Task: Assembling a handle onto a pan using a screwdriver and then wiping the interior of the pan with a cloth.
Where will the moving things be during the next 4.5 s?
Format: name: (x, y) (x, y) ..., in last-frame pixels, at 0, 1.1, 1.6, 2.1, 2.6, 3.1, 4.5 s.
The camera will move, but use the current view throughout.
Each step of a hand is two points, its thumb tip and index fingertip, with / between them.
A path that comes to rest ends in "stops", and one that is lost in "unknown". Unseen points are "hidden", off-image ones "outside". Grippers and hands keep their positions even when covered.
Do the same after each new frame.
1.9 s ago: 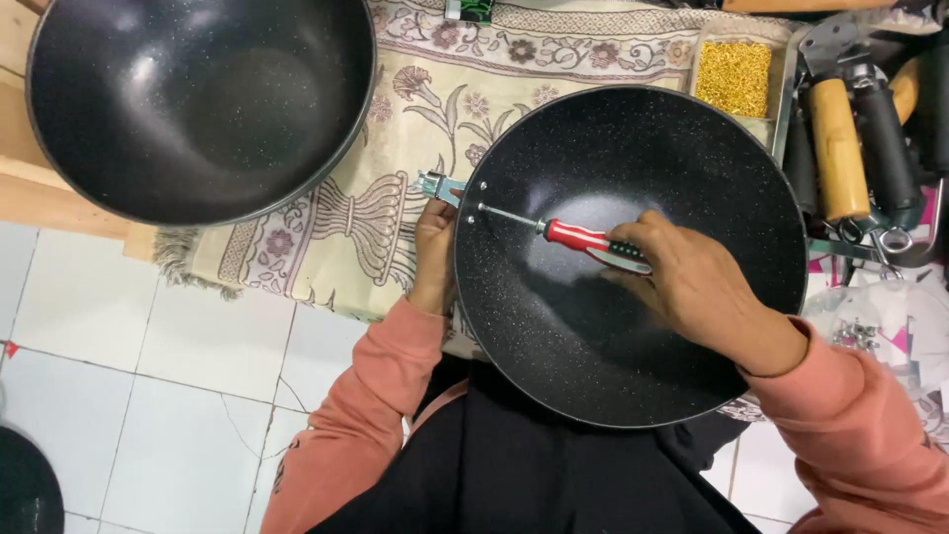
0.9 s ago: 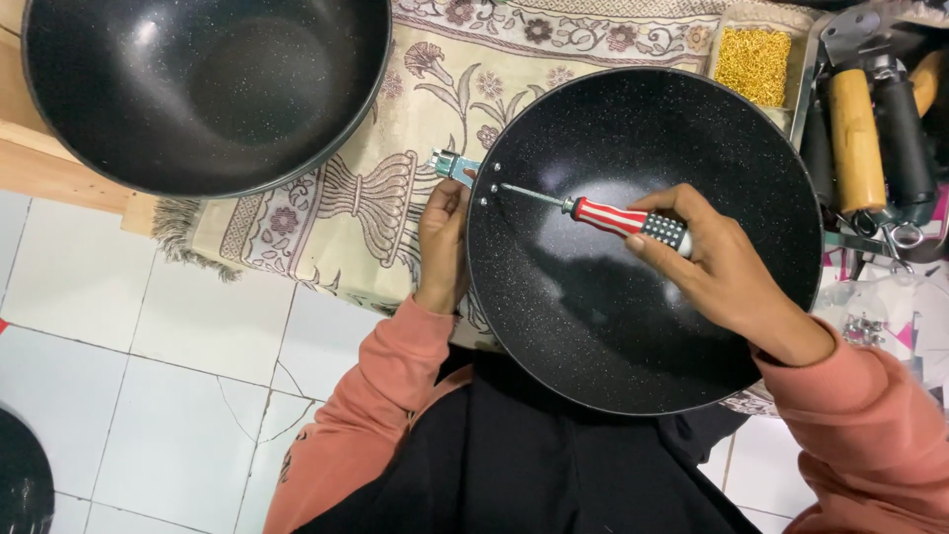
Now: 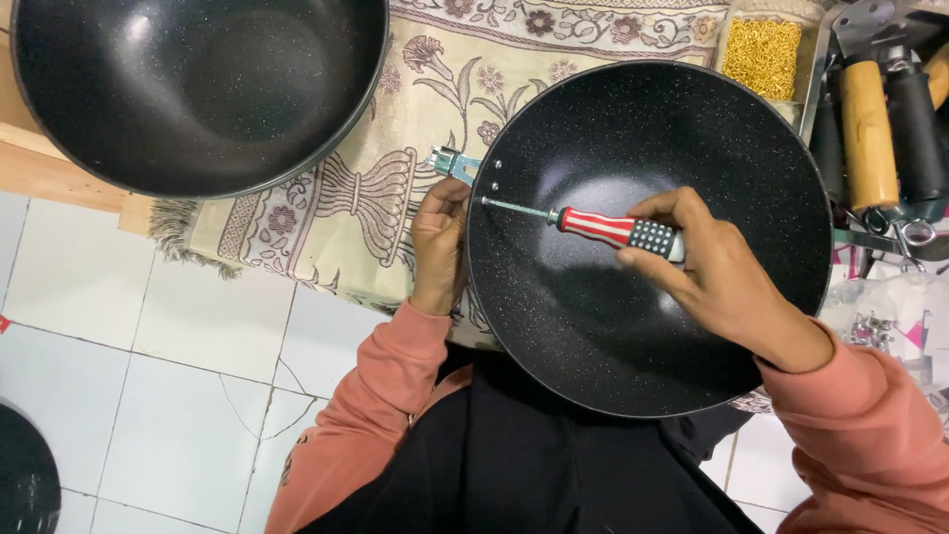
right hand: (629, 251)/(640, 212) (657, 246)/(650, 216) (646, 270)/(661, 215) (645, 262)/(659, 222) (649, 265)/(663, 218) (648, 256)/(662, 219) (610, 283)/(619, 237)

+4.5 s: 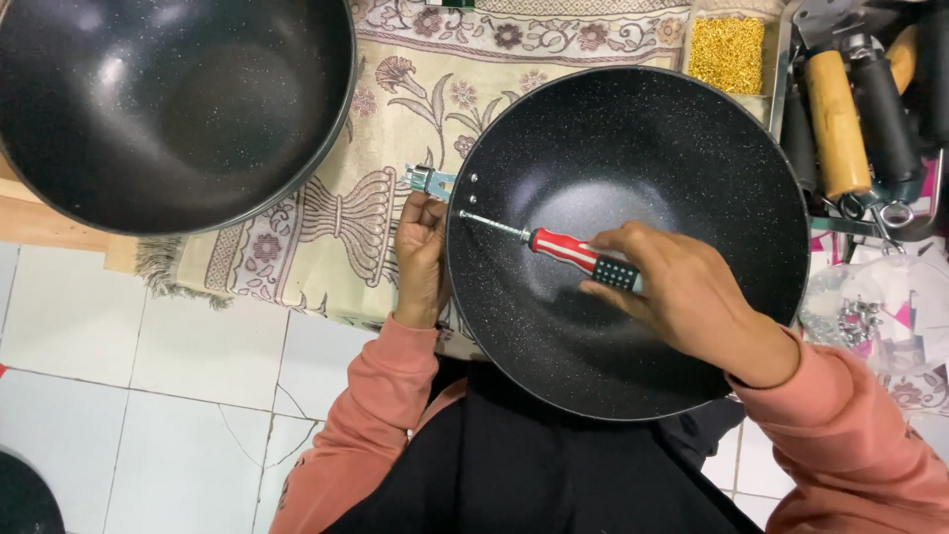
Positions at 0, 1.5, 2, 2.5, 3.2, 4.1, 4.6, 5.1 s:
black speckled wok pan: (627, 243) (628, 244) (615, 259) (582, 205) (554, 126) (540, 114) (538, 105) (527, 101)
stars-and-stripes screwdriver: (560, 248) (594, 242) (853, 374) (859, 175) (779, 175) (719, 144) stops
black tubular handle grip: hidden hidden hidden hidden (738, 199) (736, 212) (735, 214) (755, 263)
left hand: (447, 209)/(433, 193) (440, 214)/(449, 157) (453, 354)/(441, 338) (539, 339)/(594, 355) (612, 256)/(650, 253) (590, 259)/(625, 259) (608, 240)/(639, 234) (616, 278)/(615, 251)
right hand: (587, 286)/(591, 240) (620, 261)/(610, 238) (801, 396)/(820, 376) (824, 222)/(836, 199) (776, 211)/(780, 177) (752, 208)/(768, 195) (737, 251)/(765, 217) (766, 297)/(807, 270)

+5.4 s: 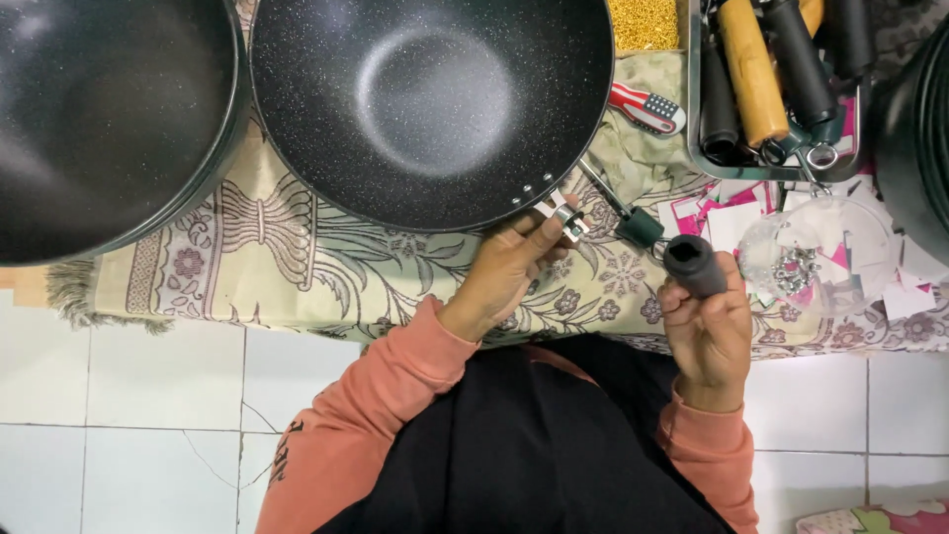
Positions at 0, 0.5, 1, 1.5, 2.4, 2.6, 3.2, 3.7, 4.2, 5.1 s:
black tubular handle grip: (697, 267) (681, 262) (647, 271) (635, 268) (633, 274) (637, 270) (648, 257) stops
green end cap with long eye bolt: (639, 227) (639, 227) (639, 227) (639, 227) (637, 224) (634, 221) (768, 318) (846, 446) (776, 365) (745, 335)
left hand: (558, 225)/(563, 232) (569, 211)/(575, 220) (574, 204)/(572, 217) (567, 214)/(569, 219) (588, 232)/(603, 217) (591, 231)/(607, 218) (592, 226)/(611, 205) (594, 223)/(608, 210) (594, 221)/(605, 209) (705, 321)/(710, 257)
right hand: (716, 296)/(713, 257) (708, 301)/(728, 268) (662, 305)/(692, 306) (643, 304)/(672, 304) (626, 241)/(659, 212) (625, 232)/(653, 198) (754, 327)/(773, 294) (828, 448)/(838, 406) (747, 354)/(763, 323) (716, 340)/(765, 302)

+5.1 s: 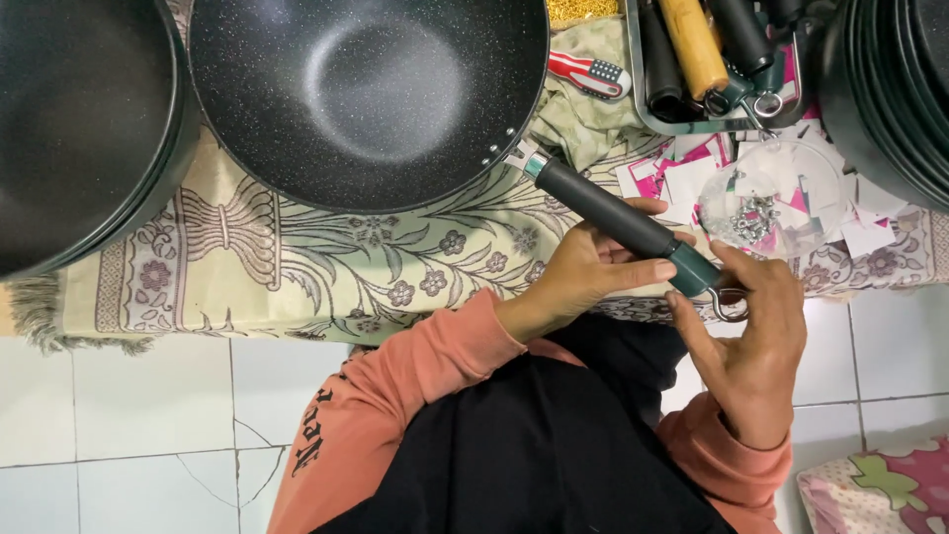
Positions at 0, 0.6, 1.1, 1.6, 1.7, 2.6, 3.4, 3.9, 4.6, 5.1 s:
right hand: (678, 289)/(718, 244) (748, 304)/(759, 296) (725, 317)/(763, 297) (753, 311)/(753, 263) (743, 309)/(744, 282) (751, 308)/(737, 287) (749, 312)/(735, 296) (756, 306)/(738, 291) (751, 314)/(736, 292) (758, 290)/(729, 297)

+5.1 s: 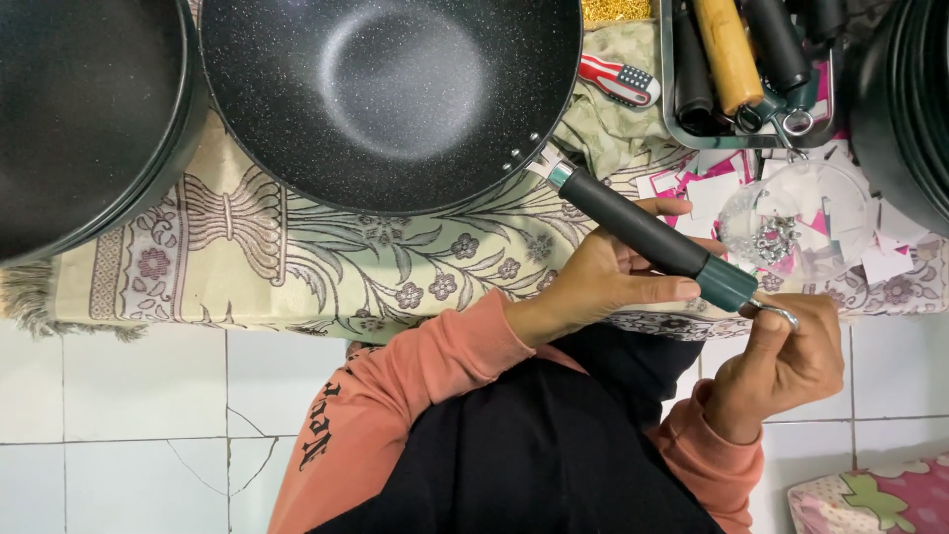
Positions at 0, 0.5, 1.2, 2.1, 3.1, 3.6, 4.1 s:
left hand: (690, 293)/(689, 217) (684, 273)/(681, 203) (701, 307)/(703, 220) (693, 296)/(697, 224) (692, 295)/(695, 224) (690, 303)/(694, 226) (687, 289)/(693, 220)
right hand: (778, 309)/(744, 312) (738, 324)/(788, 316) (806, 343)/(795, 320) (773, 345)/(763, 306) (773, 332)/(770, 304) (788, 324)/(716, 329) (795, 316)/(723, 334)

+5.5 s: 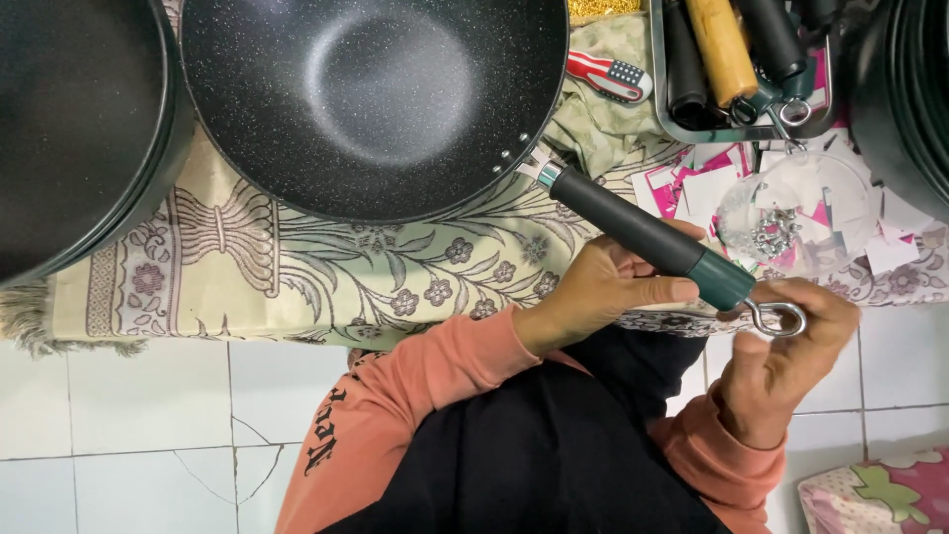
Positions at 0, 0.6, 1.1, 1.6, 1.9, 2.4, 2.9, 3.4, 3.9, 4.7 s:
right hand: (749, 336)/(782, 289) (800, 330)/(750, 343) (773, 310)/(773, 303) (768, 342)/(767, 283) (726, 332)/(776, 292) (762, 325)/(773, 323) (730, 340)/(787, 300) (789, 307)/(707, 342) (716, 338)/(775, 299) (731, 335)/(784, 300)

